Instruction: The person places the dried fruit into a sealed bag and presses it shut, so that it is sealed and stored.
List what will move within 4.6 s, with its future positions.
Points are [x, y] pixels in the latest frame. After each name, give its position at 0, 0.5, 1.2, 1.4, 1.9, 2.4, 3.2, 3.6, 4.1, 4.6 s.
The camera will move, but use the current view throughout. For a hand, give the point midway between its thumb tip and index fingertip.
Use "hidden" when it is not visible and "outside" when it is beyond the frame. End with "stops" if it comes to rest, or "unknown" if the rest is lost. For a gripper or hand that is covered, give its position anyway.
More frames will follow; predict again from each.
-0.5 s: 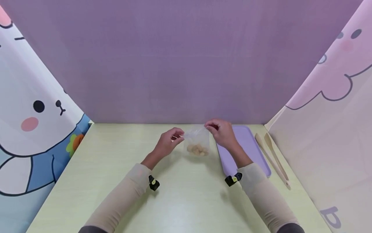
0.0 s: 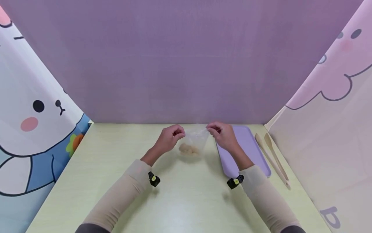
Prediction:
clear zip bag of dried fruit: [194, 142] [192, 138] [192, 137] [191, 142] [191, 144] [186, 141] [191, 142] [195, 143] [195, 143] [189, 143]
left hand: [183, 135] [182, 130] [180, 127] [176, 127] [178, 129] [180, 128] [178, 128] [180, 130] [181, 133] [183, 131]
right hand: [206, 129] [203, 142] [196, 158] [200, 160] [201, 162] [203, 142] [205, 132] [205, 131] [207, 131] [203, 133]

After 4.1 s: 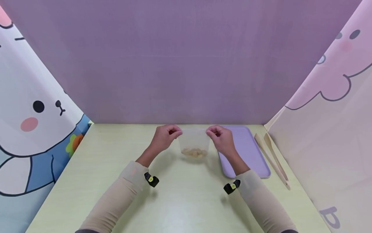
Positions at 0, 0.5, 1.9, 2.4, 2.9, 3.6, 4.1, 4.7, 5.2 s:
left hand: [181, 133] [182, 131] [186, 138] [189, 138] [191, 138] [192, 138] [184, 136] [186, 135] [187, 134]
right hand: [206, 132] [202, 133] [199, 136] [198, 136] [196, 137] [194, 137] [198, 135] [191, 133] [189, 133]

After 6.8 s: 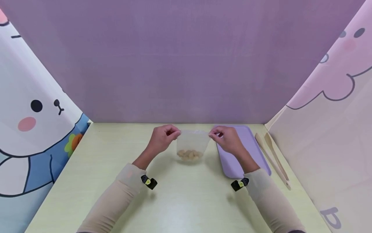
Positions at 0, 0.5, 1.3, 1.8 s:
clear zip bag of dried fruit: [192, 146] [191, 155] [189, 156] [190, 158]
left hand: [179, 134] [176, 142] [176, 139] [176, 143]
right hand: [209, 136] [206, 144] [200, 139] [199, 143]

